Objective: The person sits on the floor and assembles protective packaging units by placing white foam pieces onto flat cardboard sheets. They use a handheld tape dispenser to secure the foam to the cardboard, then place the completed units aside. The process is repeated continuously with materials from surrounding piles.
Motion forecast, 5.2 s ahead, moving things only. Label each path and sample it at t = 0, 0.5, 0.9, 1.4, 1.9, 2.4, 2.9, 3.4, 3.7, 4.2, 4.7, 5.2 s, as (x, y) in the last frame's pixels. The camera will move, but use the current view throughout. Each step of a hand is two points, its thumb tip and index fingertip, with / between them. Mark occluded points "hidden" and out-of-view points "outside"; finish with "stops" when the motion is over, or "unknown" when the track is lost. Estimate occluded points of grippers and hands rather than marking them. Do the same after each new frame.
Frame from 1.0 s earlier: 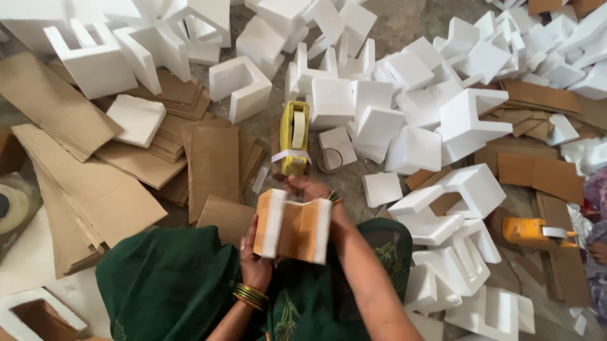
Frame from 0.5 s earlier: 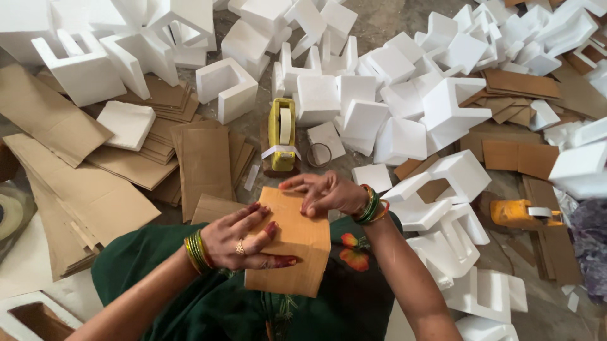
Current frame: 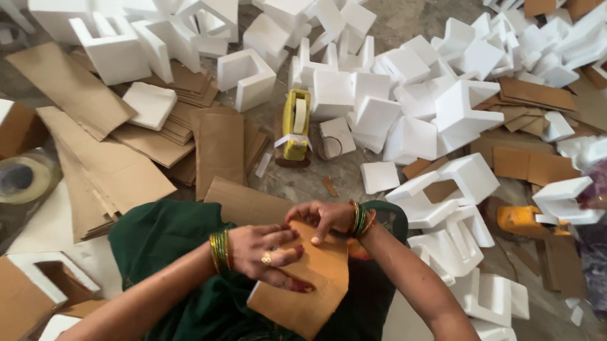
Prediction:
cardboard-wrapped foam unit: (302, 279) (237, 170) hidden hidden hidden hidden hidden hidden hidden hidden hidden hidden
stack of cardboard sheets: (220, 150) (220, 150) (220, 150) (211, 122) (212, 149) (232, 161) (225, 171) stops
orange-brown cardboard sheet: hidden hidden hidden hidden hidden hidden (202, 123) (221, 120) (223, 125) (272, 159) (265, 158) (286, 177)
white U-shaped foam piece: (374, 123) (374, 123) (374, 123) (374, 123) (374, 123) (374, 123) (364, 121) (289, 183) (279, 192) (291, 192) (300, 181) (259, 180)
white U-shaped foam piece: (371, 87) (371, 87) (371, 87) (371, 87) (371, 87) (371, 87) (377, 96) (338, 168) (310, 175) (318, 169) (325, 152) (325, 152)
tan cardboard sheet: (249, 204) (249, 204) (243, 191) (250, 176) (257, 175) (262, 167) (262, 167) (262, 167) (262, 167) hidden hidden hidden
left hand: (292, 267)/(308, 287) (198, 177)/(189, 163) (150, 123)/(145, 112) (203, 134)/(191, 135) (193, 135)/(182, 138) (242, 202)/(224, 160) (168, 129)/(216, 144) (180, 140)/(235, 138) (187, 145)/(236, 145) (254, 178)/(277, 182) (250, 174)/(274, 176) (260, 183)/(279, 184)
right hand: (314, 242)/(285, 221) (309, 194)/(305, 193) (293, 205)/(290, 204) (290, 209)/(288, 208) (292, 208)/(290, 206) (352, 149)/(364, 132) (369, 135)/(371, 127) (293, 212)/(288, 198) (277, 213)/(278, 198) (301, 194)/(304, 186) (298, 210)/(295, 195) (309, 180)/(302, 177)

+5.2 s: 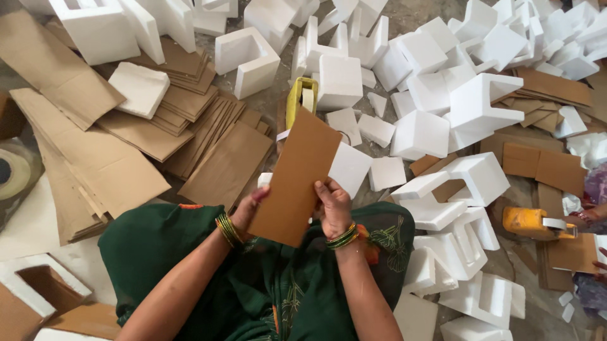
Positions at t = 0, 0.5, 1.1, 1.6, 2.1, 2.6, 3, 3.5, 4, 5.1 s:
orange-brown cardboard sheet: (296, 178) (284, 198) (285, 194) (282, 200) (285, 196) (311, 198) (282, 202) (291, 198) stops
white U-shaped foam piece: (266, 181) (277, 186) (286, 191) (283, 196) (285, 193) (291, 199) (286, 200) (292, 198) stops
left hand: (267, 185)/(287, 185) (266, 192)/(260, 192) (268, 193)/(260, 189) (267, 191)/(251, 182) (267, 184)/(262, 173) (253, 204)/(262, 198) (279, 189)/(277, 175) (271, 188)/(273, 173) (275, 186)/(273, 173) (295, 182)/(288, 164)
right hand: (321, 183)/(313, 178) (298, 193)/(300, 196) (292, 191)/(299, 192) (288, 190)/(294, 186) (305, 191)/(313, 191) (319, 191)/(325, 167) (282, 183)/(275, 159) (309, 192)/(320, 184) (303, 194)/(314, 185) (296, 190)/(303, 180)

